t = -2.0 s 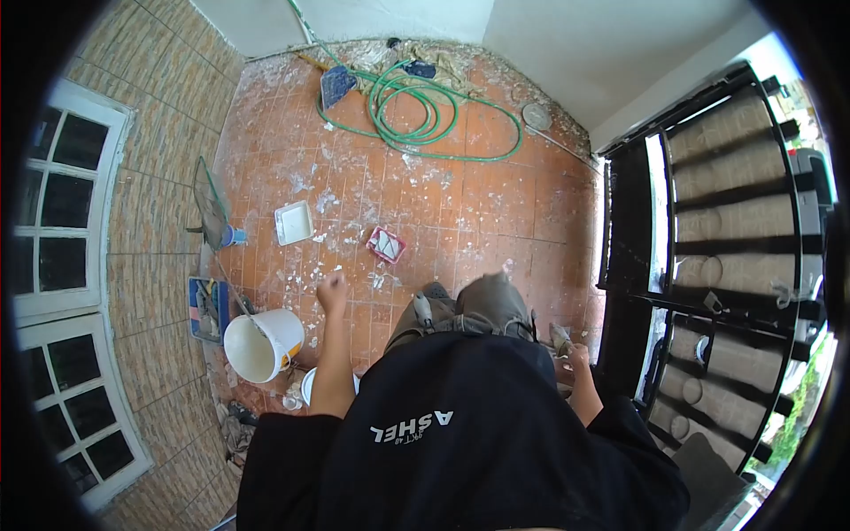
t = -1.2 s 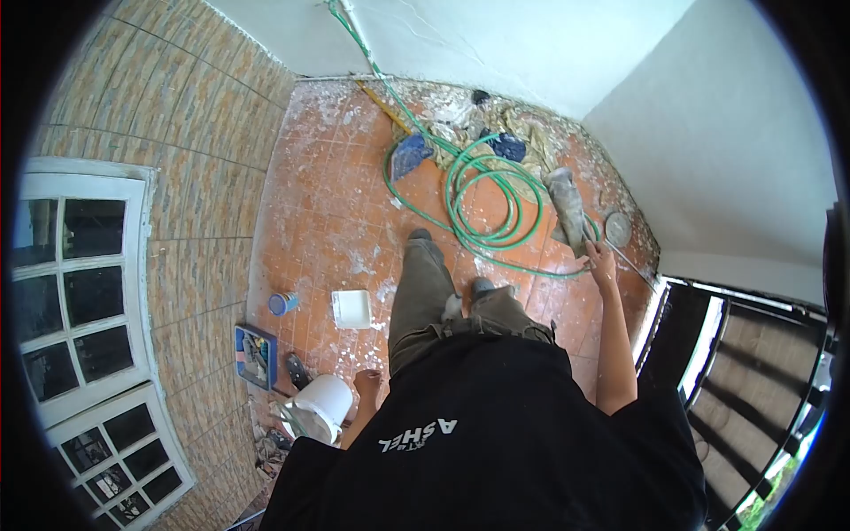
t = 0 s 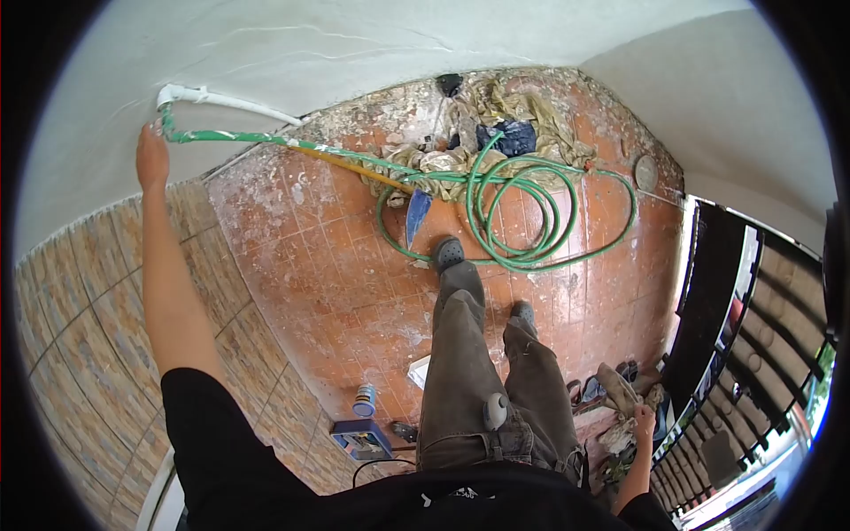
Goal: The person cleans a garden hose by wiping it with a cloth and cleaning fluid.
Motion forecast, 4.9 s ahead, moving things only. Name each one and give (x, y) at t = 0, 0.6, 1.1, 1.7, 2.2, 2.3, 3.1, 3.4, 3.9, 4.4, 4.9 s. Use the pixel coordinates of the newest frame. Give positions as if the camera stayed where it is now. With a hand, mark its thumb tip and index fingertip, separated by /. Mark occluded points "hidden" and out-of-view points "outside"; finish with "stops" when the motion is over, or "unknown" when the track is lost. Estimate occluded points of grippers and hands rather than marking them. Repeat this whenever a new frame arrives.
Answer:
grey-brown cloth rag: (618, 390) (606, 368) (602, 367) (597, 366) (593, 368) (593, 369) (590, 362) (582, 367) (585, 341) (540, 143) (520, 146)
small tap handle: (155, 121) (152, 124) (153, 122) (148, 130) (156, 138) stops
left hand: (154, 130)/(148, 121) (152, 131)/(147, 129) (153, 130)/(147, 129) (147, 128)/(142, 126) (174, 143)/(151, 149) (240, 165)/(214, 164) (486, 186)/(484, 181) (484, 155)/(484, 143) (515, 151)/(512, 141) (528, 143)/(514, 142) (528, 139)/(528, 140)
right hand: (638, 403)/(637, 409) (627, 391)/(624, 399) (620, 390)/(617, 397) (613, 392)/(609, 398) (608, 393)/(604, 399) (607, 394)/(603, 399) (605, 385)/(597, 391) (590, 388)/(582, 392) (602, 336)/(600, 337) (558, 142)/(562, 142) (526, 142)/(527, 141)

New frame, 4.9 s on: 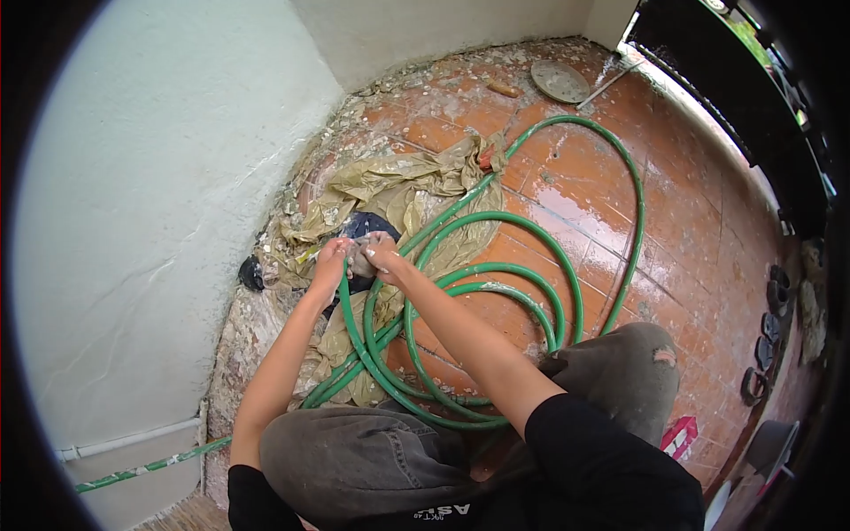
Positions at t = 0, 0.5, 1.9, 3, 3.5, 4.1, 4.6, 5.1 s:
grey-brown cloth rag: (360, 259) (377, 268) hidden (328, 268) (356, 263) (350, 258) (323, 263) (330, 274)
left hand: (343, 244)/(351, 243) (343, 246)/(338, 245) (356, 243)/(367, 252) (306, 225)/(322, 247) (342, 231)/(357, 243) (350, 240)/(353, 250) (305, 228)/(311, 234) (342, 256)/(338, 263)
right hand: (361, 245)/(360, 242) (342, 234)/(344, 243) (362, 225)/(361, 234) (332, 278)/(330, 295) (343, 260)/(321, 281) (343, 249)/(342, 257) (334, 262)/(325, 283) (344, 266)/(337, 279)

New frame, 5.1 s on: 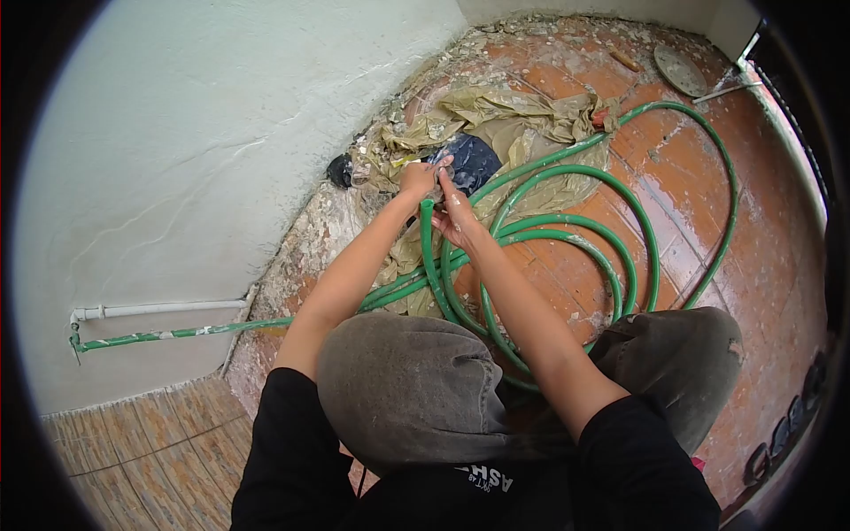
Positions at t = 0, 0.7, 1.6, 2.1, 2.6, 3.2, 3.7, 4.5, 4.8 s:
grey-brown cloth rag: (436, 161) (460, 201) (498, 198) (518, 197) stops
left hand: (440, 167)/(434, 174) (460, 183)/(465, 185) (474, 204)/(458, 190) (457, 187)/(438, 175) (445, 176)/(441, 177) (454, 197)/(452, 187) (451, 199)/(450, 190) (442, 178)/(436, 181) (442, 176)/(446, 181)
right hand: (442, 175)/(431, 187) (464, 169)/(460, 173) (472, 181)/(490, 170) (441, 156)/(454, 149) (447, 162)/(457, 154) (463, 167)/(467, 158) (462, 171)/(467, 162) (423, 188)/(426, 155) (432, 187)/(432, 152)

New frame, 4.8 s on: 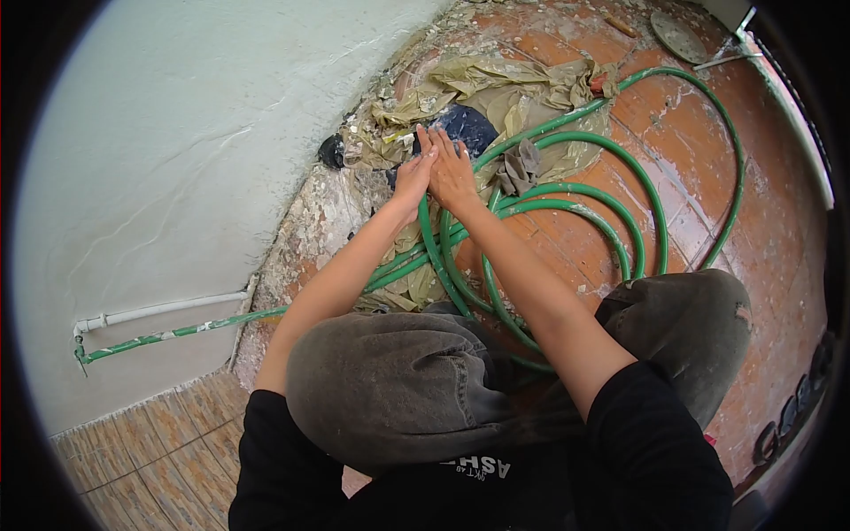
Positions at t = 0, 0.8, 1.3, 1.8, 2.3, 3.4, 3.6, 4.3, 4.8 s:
left hand: (435, 148)/(440, 154) (434, 161)/(442, 164) (436, 159)/(442, 169) (436, 153)/(439, 157) (426, 146)/(439, 154) (438, 161)/(437, 167) (451, 164)/(449, 167) (442, 152)/(450, 161) (440, 141)/(453, 148)
right hand: (425, 160)/(422, 125) (432, 158)/(425, 124) (432, 158)/(427, 125) (434, 165)/(430, 133) (439, 173)/(444, 155) (438, 150)/(424, 162) (455, 149)/(437, 155) (443, 145)/(428, 151) (445, 146)/(436, 144)

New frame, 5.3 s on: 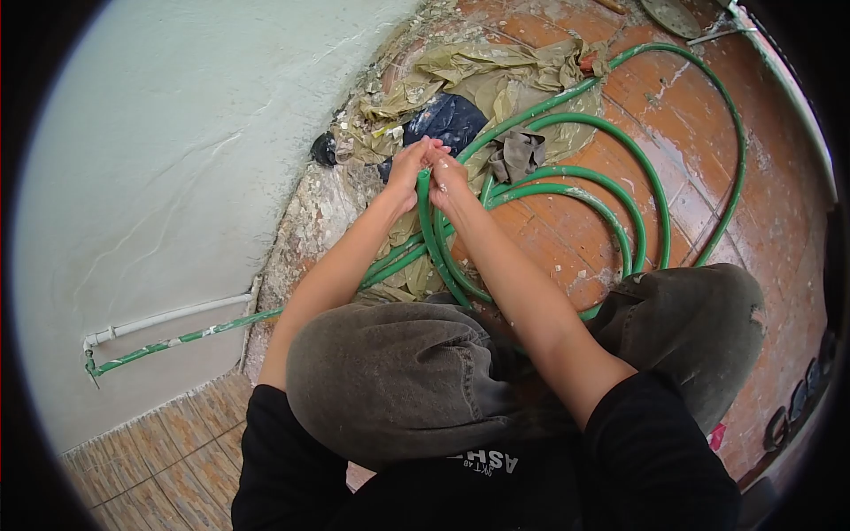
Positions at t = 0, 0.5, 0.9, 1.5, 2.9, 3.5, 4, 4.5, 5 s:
left hand: (425, 136)/(438, 149) (423, 138)/(439, 141) (425, 139)/(436, 141) (427, 140)/(439, 141) (421, 135)/(438, 140) (420, 139)/(436, 143) (421, 137)/(435, 141) (420, 136)/(433, 139) (438, 150)/(433, 138)
right hand: (428, 146)/(424, 145) (430, 142)/(427, 142) (426, 142)/(421, 141) (428, 142)/(425, 142) (428, 141)/(422, 141) (426, 145)/(421, 144) (427, 142)/(422, 144) (425, 143)/(418, 142) (427, 123)/(423, 144)

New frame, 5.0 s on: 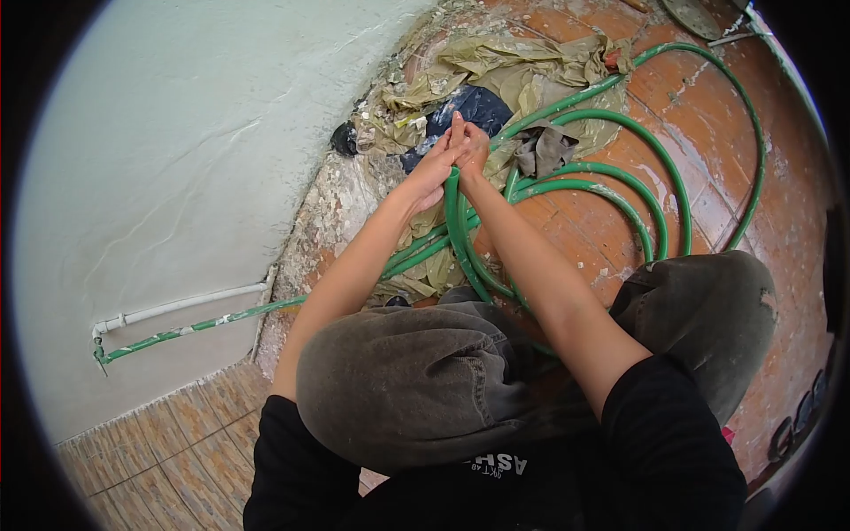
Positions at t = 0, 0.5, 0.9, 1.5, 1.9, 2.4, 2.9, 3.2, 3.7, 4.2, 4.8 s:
left hand: (466, 141)/(459, 129) (466, 144)/(465, 137) (466, 131)/(467, 129) (460, 127)/(469, 136) (467, 134)/(462, 148) (450, 131)/(461, 151) (447, 124)/(460, 132) (483, 154)/(467, 136) (471, 140)/(462, 148) (452, 130)/(458, 144) (459, 131)/(463, 142)
right hand: (453, 114)/(448, 135) (473, 123)/(458, 139) (466, 123)/(454, 139) (459, 128)/(453, 142) (438, 130)/(451, 107) (435, 161)/(441, 127) (429, 133)/(432, 121) (441, 118)/(449, 106) (432, 134)/(438, 120) (442, 158)/(441, 130) (442, 147)/(442, 118)

